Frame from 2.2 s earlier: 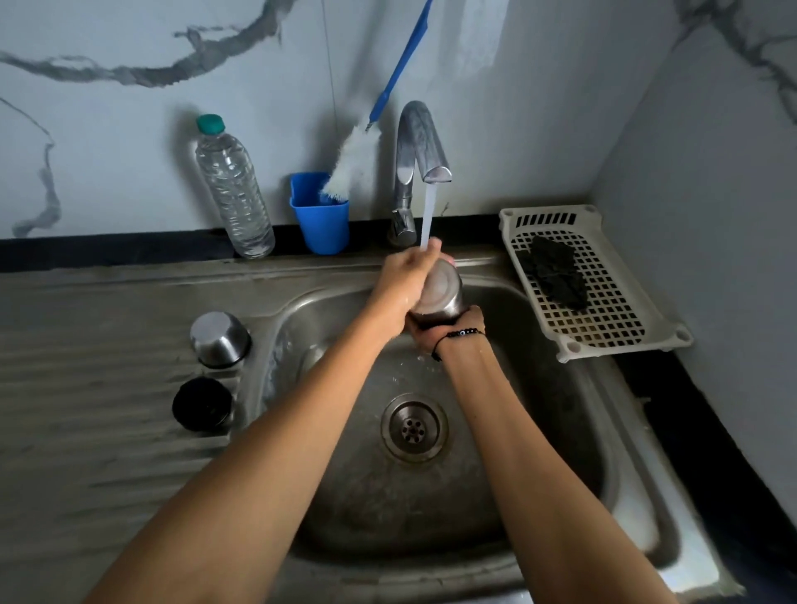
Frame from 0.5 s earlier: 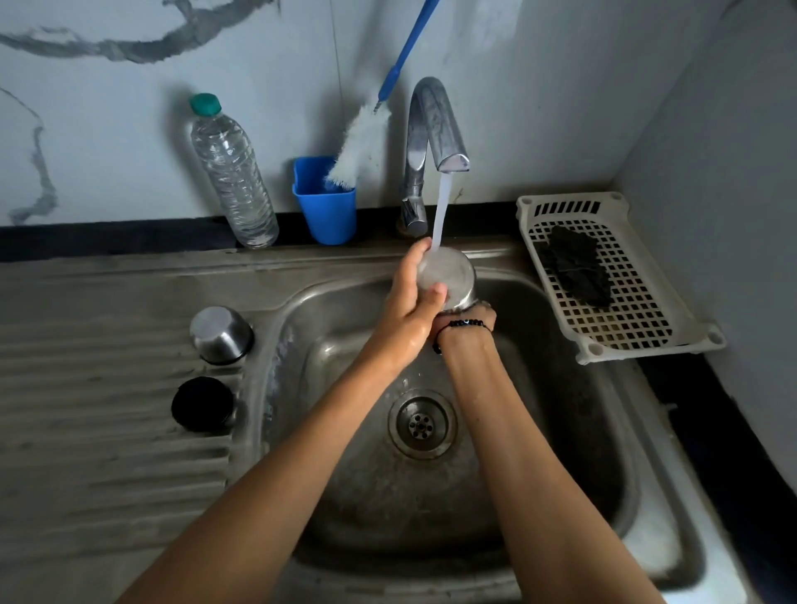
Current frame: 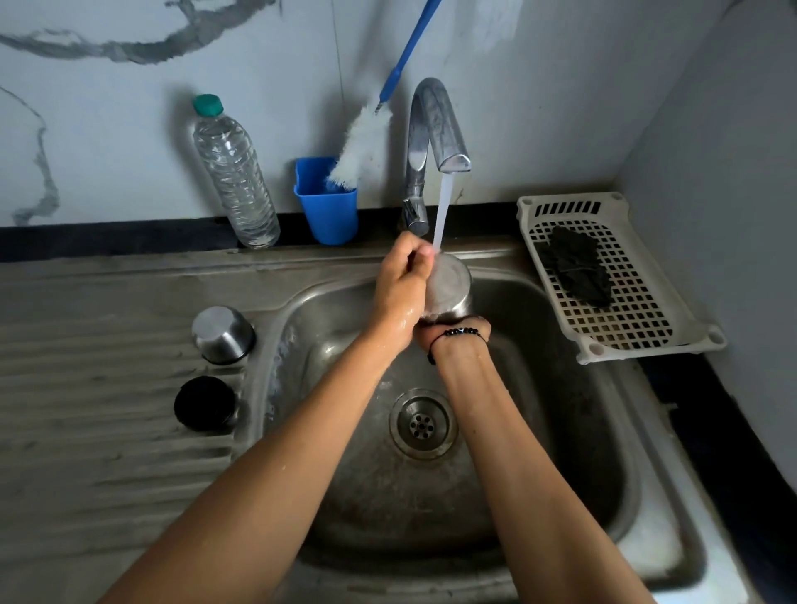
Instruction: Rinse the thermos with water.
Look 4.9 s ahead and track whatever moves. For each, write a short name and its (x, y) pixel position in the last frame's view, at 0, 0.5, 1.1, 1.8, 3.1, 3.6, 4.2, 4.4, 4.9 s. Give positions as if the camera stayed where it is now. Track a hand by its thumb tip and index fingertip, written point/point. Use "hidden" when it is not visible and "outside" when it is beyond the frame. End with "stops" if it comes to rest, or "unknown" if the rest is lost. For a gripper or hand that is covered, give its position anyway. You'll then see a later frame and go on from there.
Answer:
stainless steel thermos: (446, 296) (439, 301) (447, 300) (443, 316) (437, 348) (444, 344) (448, 331) (447, 342) (447, 345)
left hand: (423, 244)/(437, 255) (412, 230)/(414, 247) (451, 206)/(440, 252) (405, 255)/(426, 269) (473, 234)/(475, 228) (483, 241)/(466, 239) (488, 246)/(460, 235) (474, 243)/(472, 243) (470, 254)/(447, 248)

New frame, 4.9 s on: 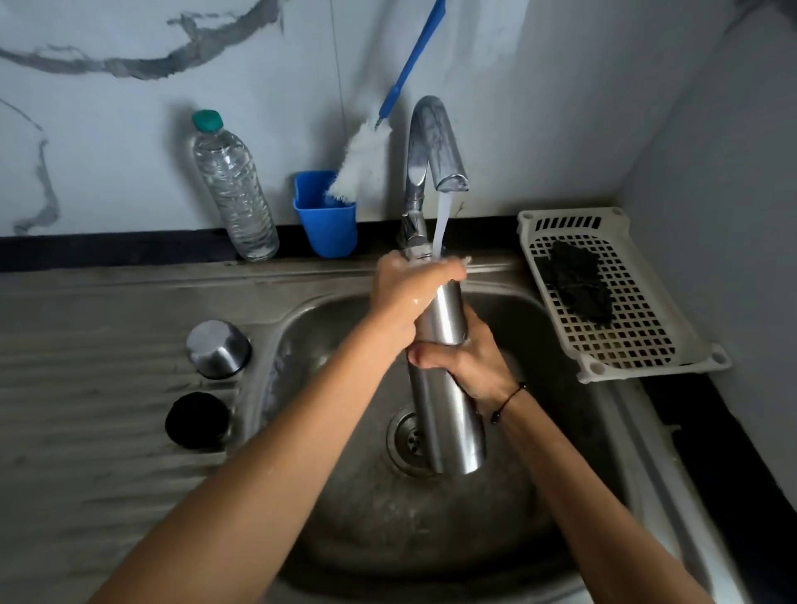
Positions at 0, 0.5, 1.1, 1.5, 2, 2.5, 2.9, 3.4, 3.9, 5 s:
stainless steel thermos: (445, 364) (445, 354) (437, 368) (456, 370) (459, 301) (433, 321) (432, 344) (428, 336) (477, 404) (426, 360)
left hand: (468, 271)/(446, 264) (475, 256)/(447, 246) (467, 240)/(462, 250) (482, 271)/(481, 271) (398, 266)/(399, 265) (385, 275)/(400, 276) (377, 289)/(394, 290) (373, 344)/(385, 339) (374, 392)/(377, 393) (387, 382)/(392, 381)
right hand: (411, 361)/(423, 314) (406, 336)/(446, 300) (422, 344)/(415, 316) (440, 349)/(409, 329) (425, 314)/(469, 268) (399, 338)/(439, 290) (405, 346)/(443, 302) (401, 353)/(426, 289) (425, 407)/(445, 353) (403, 361)/(428, 311)

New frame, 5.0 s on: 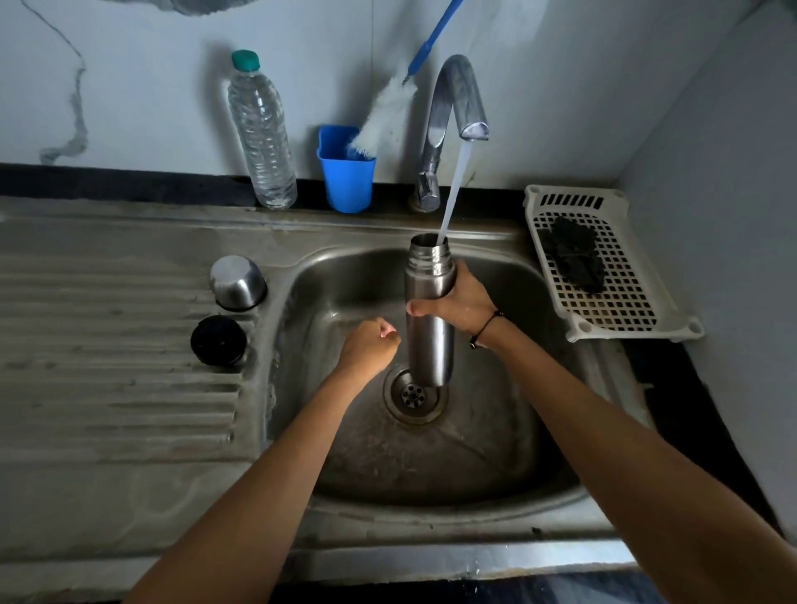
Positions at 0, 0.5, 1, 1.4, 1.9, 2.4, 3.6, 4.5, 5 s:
stainless steel thermos: (430, 310) (439, 278) (444, 263) (430, 287) (456, 348) (454, 372) (419, 275) (418, 269) (395, 305)
left hand: (391, 329)/(395, 330) (386, 310)/(392, 308) (388, 301)/(395, 299) (390, 297)/(397, 296) (393, 314)/(399, 314) (394, 314)/(401, 317) (385, 253)/(413, 254) (435, 270)/(397, 246) (419, 313)/(367, 279)
right hand: (409, 308)/(435, 267) (416, 285)/(454, 243) (423, 277)/(462, 234) (412, 307)/(436, 253) (408, 335)/(435, 291) (407, 321)/(427, 347) (451, 283)/(418, 283) (443, 298)/(442, 291) (380, 353)/(410, 300)

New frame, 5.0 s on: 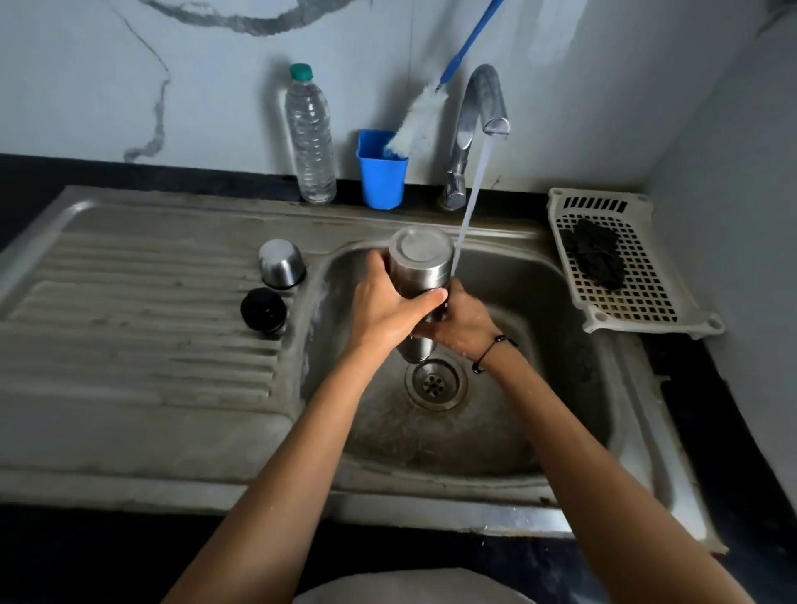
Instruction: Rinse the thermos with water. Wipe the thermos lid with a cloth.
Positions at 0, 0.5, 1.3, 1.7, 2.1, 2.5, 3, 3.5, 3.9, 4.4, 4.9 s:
stainless steel thermos: (420, 284) (375, 301) (340, 317) (186, 313) (119, 355) (117, 369) (125, 364) stops
left hand: (441, 289)/(396, 259) (402, 322)/(344, 271) (365, 352)/(303, 284) (206, 339)/(129, 270) (137, 372)/(49, 314) (133, 389)/(45, 331) (108, 427)/(21, 382) (265, 429)/(276, 422) (397, 317)/(411, 312) (422, 235)/(436, 232) (429, 247)/(444, 238)
right hand: (405, 327)/(434, 284) (373, 347)/(401, 303) (338, 359)/(368, 304) (185, 368)/(219, 285) (125, 398)/(156, 326) (133, 412)/(156, 334) (151, 427)/(150, 333) (332, 393)/(311, 341) (464, 288)/(471, 259) (453, 178)/(463, 195) (457, 176)/(465, 189)

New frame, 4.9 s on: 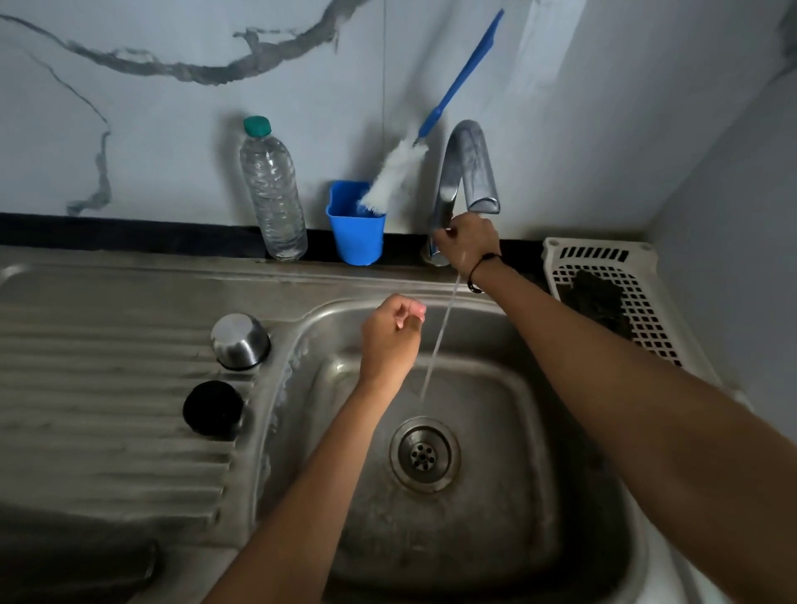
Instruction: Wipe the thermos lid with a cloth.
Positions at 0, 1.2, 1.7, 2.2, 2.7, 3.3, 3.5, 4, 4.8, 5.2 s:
steel cup-shaped thermos lid: (239, 341) (239, 341) (239, 341) (231, 340) (316, 315) (423, 432) (397, 437) hidden hidden (412, 402)
dark grey cloth: (596, 300) (602, 301) (476, 364) (349, 362) (406, 390) (468, 400) (409, 413) (405, 391) (385, 394) (441, 439)
left hand: (410, 320)/(426, 313) (498, 346)/(517, 345) (421, 378)/(438, 381) (264, 330)/(254, 299) (311, 293)/(304, 291) (407, 397)/(416, 422) (370, 384)/(409, 395) (359, 378)/(414, 382) (344, 368)/(404, 388) (343, 370)/(410, 369)
right hand: (441, 232)/(450, 244) (608, 293)/(610, 291) (493, 339)/(471, 351) (343, 388)/(331, 359) (397, 415)/(391, 384) (474, 463)/(464, 397) (424, 507)/(403, 424) (402, 454)/(420, 393) (380, 445)/(386, 373) (400, 469)/(402, 447)

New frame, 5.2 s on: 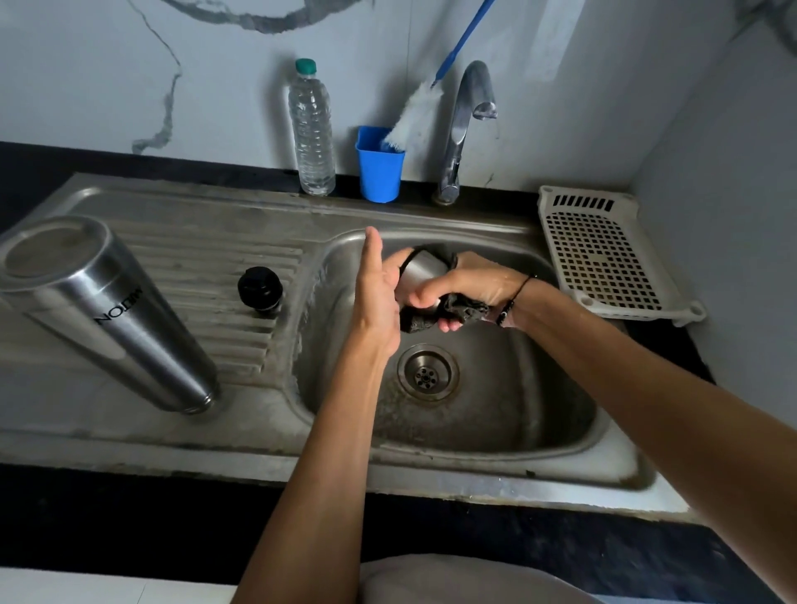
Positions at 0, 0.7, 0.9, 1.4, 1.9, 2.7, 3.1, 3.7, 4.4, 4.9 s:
steel cup-shaped thermos lid: (422, 278) (405, 284) (420, 277) (399, 293) (415, 262) (400, 268) (409, 259) hidden hidden hidden
dark grey cloth: (443, 311) (432, 310) (440, 314) (398, 267) (435, 310) (410, 247) (450, 256) (392, 273) (417, 267) (401, 261)
left hand: (373, 229)/(421, 253) (367, 222)/(409, 254) (371, 229)/(418, 254) (353, 220)/(400, 254) (359, 221)/(379, 235) (346, 237)/(411, 228) (342, 238)/(407, 237) (353, 194)/(402, 230) (336, 206)/(420, 243) (338, 199)/(413, 233)
right hand: (412, 309)/(413, 303) (387, 321)/(406, 263) (404, 308)/(408, 302) (408, 313)/(408, 257) (402, 310)/(404, 306) (405, 199)/(394, 233) (463, 232)/(440, 220) (384, 312)/(385, 237) (407, 292)/(397, 271) (388, 295)/(389, 252)

